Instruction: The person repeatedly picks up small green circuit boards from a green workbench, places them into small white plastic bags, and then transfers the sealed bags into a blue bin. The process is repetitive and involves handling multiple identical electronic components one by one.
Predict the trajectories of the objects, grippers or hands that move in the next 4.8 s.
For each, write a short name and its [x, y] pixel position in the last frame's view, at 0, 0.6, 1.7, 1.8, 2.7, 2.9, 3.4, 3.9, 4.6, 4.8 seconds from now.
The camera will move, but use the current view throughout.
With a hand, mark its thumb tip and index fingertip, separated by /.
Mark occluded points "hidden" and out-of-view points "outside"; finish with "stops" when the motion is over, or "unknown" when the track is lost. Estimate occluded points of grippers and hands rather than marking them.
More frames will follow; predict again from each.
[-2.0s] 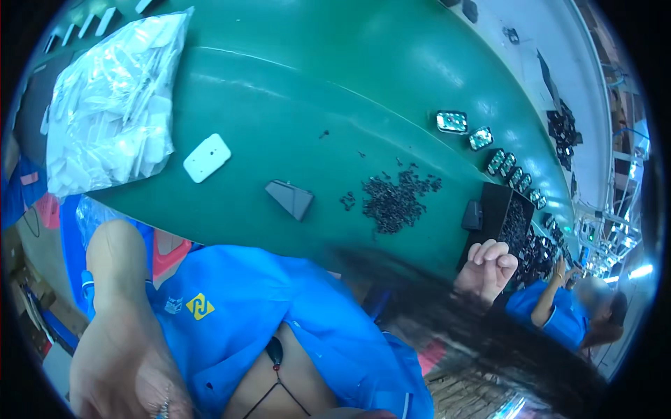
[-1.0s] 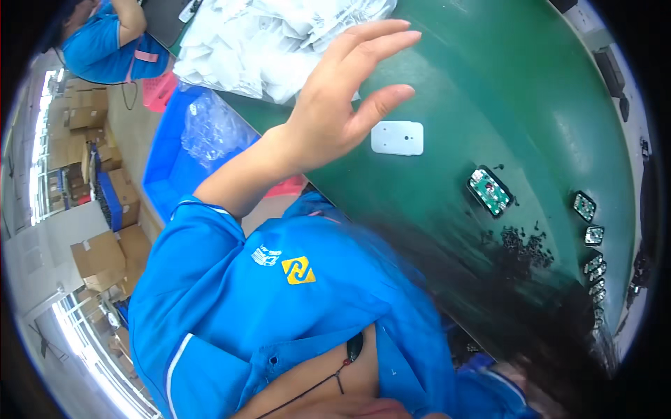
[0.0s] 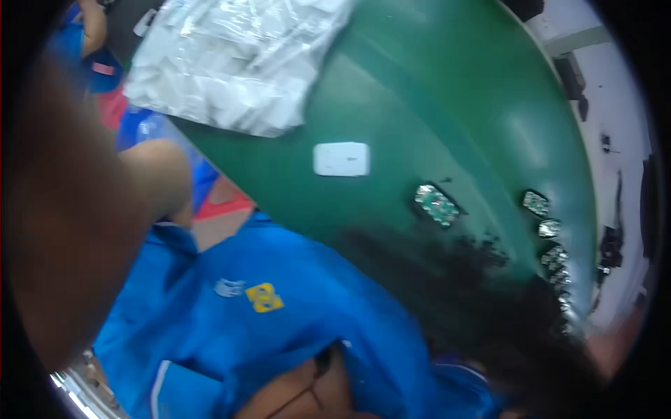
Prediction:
white plastic cover plate: [342, 159] [347, 156] [401, 194] [403, 196] [389, 198] [402, 191] [407, 198] [406, 194] [395, 189] [393, 193]
small black plastic pin: hidden hidden [407, 208] [409, 210] [400, 196] [395, 196] hidden hidden hidden hidden
right hand: [572, 231]/[584, 214] [447, 178]/[438, 168] [412, 216]/[419, 208] [408, 216]/[415, 208] [396, 208]/[402, 203] [397, 211]/[406, 208] [399, 210]/[402, 209] [399, 209]/[405, 209] [393, 205]/[422, 187] [388, 206]/[408, 190]

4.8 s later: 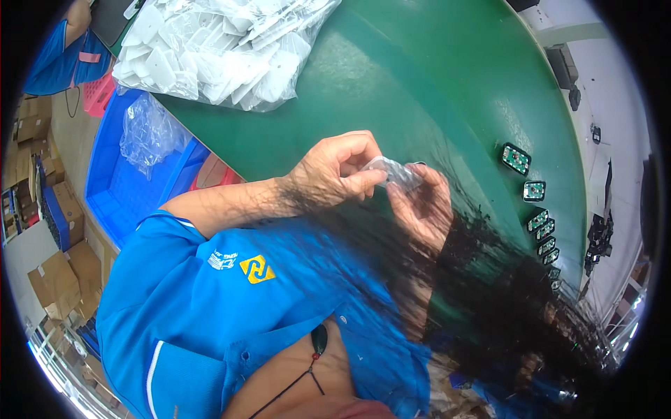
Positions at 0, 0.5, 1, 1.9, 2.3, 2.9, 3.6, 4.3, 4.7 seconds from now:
white plastic cover plate: [393, 174] [395, 173] [395, 117] [426, 109] [402, 94] hidden hidden [464, 45] [453, 29]
black housing with green circuit board: [515, 158] [515, 158] [515, 158] [477, 129] [414, 87] [407, 86] hidden hidden hidden
left hand: [381, 177]/[377, 175] [379, 169]/[381, 169] [387, 96]/[392, 92] [396, 118]/[426, 103] [381, 103]/[420, 89] [372, 105]/[425, 99] [413, 115]/[428, 92] [462, 51]/[447, 31] [242, 51]/[247, 36]
right hand: [389, 185]/[408, 171] [388, 179]/[406, 178] [495, 178]/[511, 169] [472, 164]/[486, 137] [424, 131]/[431, 103] [424, 131]/[430, 101] [436, 120]/[441, 98] [526, 150]/[524, 139] [520, 187]/[519, 174]

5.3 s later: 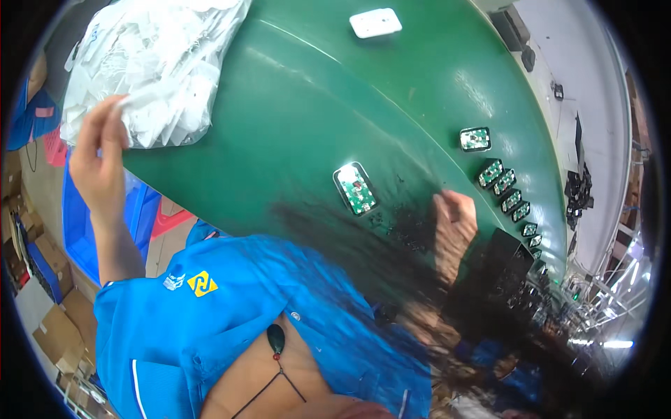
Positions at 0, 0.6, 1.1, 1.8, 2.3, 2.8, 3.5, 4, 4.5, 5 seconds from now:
white plastic cover plate: [145, 100] [343, 178] [346, 214] [329, 205] [336, 171] [352, 179] [343, 180] [354, 188] [339, 194] [328, 112]
black housing with green circuit board: [475, 139] [475, 139] [475, 139] [475, 139] [475, 139] [475, 139] [475, 139] [475, 139] [475, 139] [461, 117]
small black plastic pin: [439, 193] [425, 192] hidden hidden [357, 175] hidden hidden hidden hidden [329, 105]
left hand: [120, 111]/[126, 97] [327, 174]/[337, 157] [354, 233]/[362, 209] [338, 198]/[341, 188] [328, 164]/[336, 155] [339, 192]/[345, 180] [329, 191]/[328, 185] [334, 198]/[335, 190] [330, 194]/[335, 189] [325, 87]/[331, 83]
right hand: [440, 197]/[447, 193] [432, 195]/[432, 189] [379, 187]/[386, 180] [349, 187]/[358, 187] [358, 182]/[367, 181] [347, 184]/[358, 195] [361, 194]/[387, 179] [344, 197]/[354, 198] [342, 196]/[357, 190] [463, 132]/[467, 107]

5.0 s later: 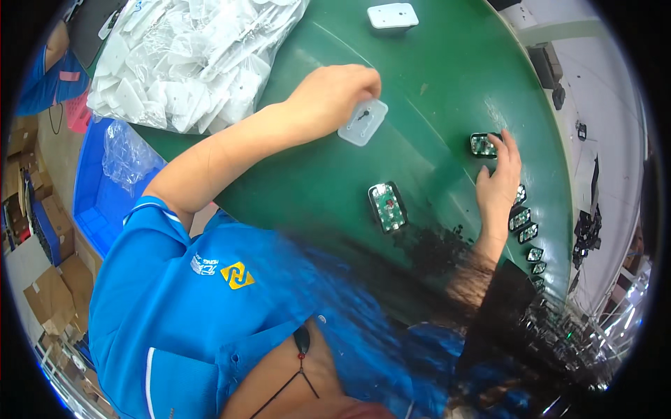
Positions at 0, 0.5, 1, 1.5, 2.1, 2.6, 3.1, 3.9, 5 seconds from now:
white plastic cover plate: [362, 122] [368, 116] [360, 131] [404, 101] [437, 80] [406, 63] stops
white plastic cover plate: hidden hidden hidden hidden hidden hidden hidden [397, 189] [402, 173]
black housing with green circuit board: [484, 146] [439, 161] [377, 127] hidden hidden [401, 75] stops
left hand: [363, 98]/[368, 94] [353, 147]/[369, 110] [348, 132]/[383, 111] [345, 145]/[374, 125] [424, 70]/[411, 78] [387, 128]/[386, 98] [184, 54]/[174, 47] [389, 204]/[396, 198] [381, 183]/[383, 173]
right hand: [484, 161]/[492, 137] [446, 171]/[457, 158] [408, 160]/[411, 131] [393, 152]/[387, 126] [469, 223]/[478, 218] [442, 229]/[447, 227] [449, 228]/[452, 223] [405, 202]/[415, 199] [390, 184]/[399, 188]

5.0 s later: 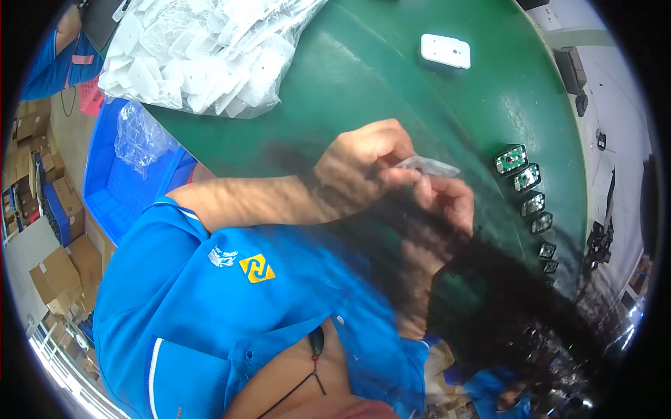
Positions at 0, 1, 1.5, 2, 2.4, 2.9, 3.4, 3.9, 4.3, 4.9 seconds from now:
white plastic cover plate: [428, 167] [421, 155] [421, 169] [417, 183] [392, 116] [388, 112] [398, 127] [387, 127] [414, 115] [447, 100]
black housing with green circuit board: [511, 159] [511, 159] [511, 159] [511, 159] [504, 146] [472, 169] [487, 162] [413, 125] [430, 116] [451, 104]
small black plastic pin: hidden hidden hidden hidden [390, 109] [395, 116] [400, 123] hidden hidden hidden
left hand: [406, 175]/[409, 165] [399, 163]/[396, 161] [398, 175]/[392, 168] [395, 183]/[397, 176] [384, 90]/[391, 90] [382, 135]/[388, 88] [371, 123]/[401, 107] [362, 116]/[404, 98] [350, 121]/[393, 112] [433, 100]/[432, 80]
right hand: [415, 177]/[424, 182] [410, 179]/[431, 173] [409, 180]/[443, 170] [412, 189]/[426, 182] [491, 155]/[496, 124] [485, 174]/[495, 160] [488, 174]/[498, 163] [424, 151]/[434, 124] [401, 150]/[400, 126] [486, 125]/[491, 110]

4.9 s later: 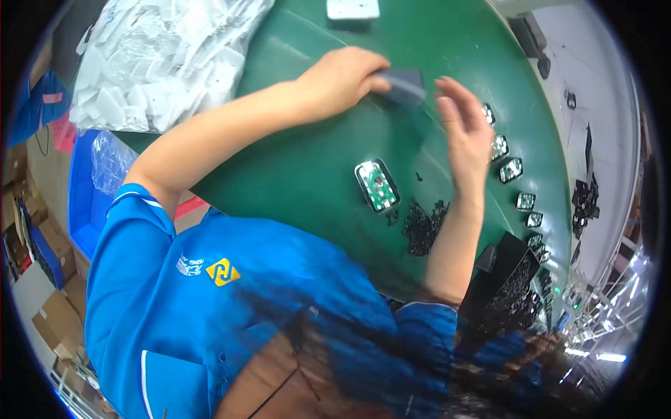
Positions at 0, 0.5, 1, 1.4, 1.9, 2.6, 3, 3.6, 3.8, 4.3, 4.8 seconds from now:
white plastic cover plate: [401, 84] [409, 54] [399, 45] stops
white plastic cover plate: hidden hidden hidden hidden [284, 142] [372, 167] [380, 163] [413, 209] [398, 217] [383, 191] [370, 147]
black housing with green circuit board: [404, 87] [401, 74] [398, 61] stops
small black plastic pin: hidden hidden hidden hidden [404, 176] [373, 179] [386, 188] [399, 217] [403, 224] hidden hidden
left hand: [386, 86]/[383, 67] [392, 49]/[378, 37] [227, 101]/[217, 83] [172, 58]/[166, 57] [260, 149]/[272, 136] [360, 177]/[376, 171] [360, 172]/[379, 171] [397, 202]/[398, 199] [385, 213]/[392, 208] [367, 198]/[368, 190] [356, 149]/[355, 149]
right hand: [442, 102]/[446, 86] [440, 209]/[449, 202] [454, 208]/[456, 203] [472, 205]/[472, 199] [406, 185]/[422, 162] [385, 188]/[391, 184] [391, 198]/[392, 195] [424, 222]/[429, 224] [400, 231]/[406, 232] [375, 197]/[384, 205] [366, 156]/[382, 149]

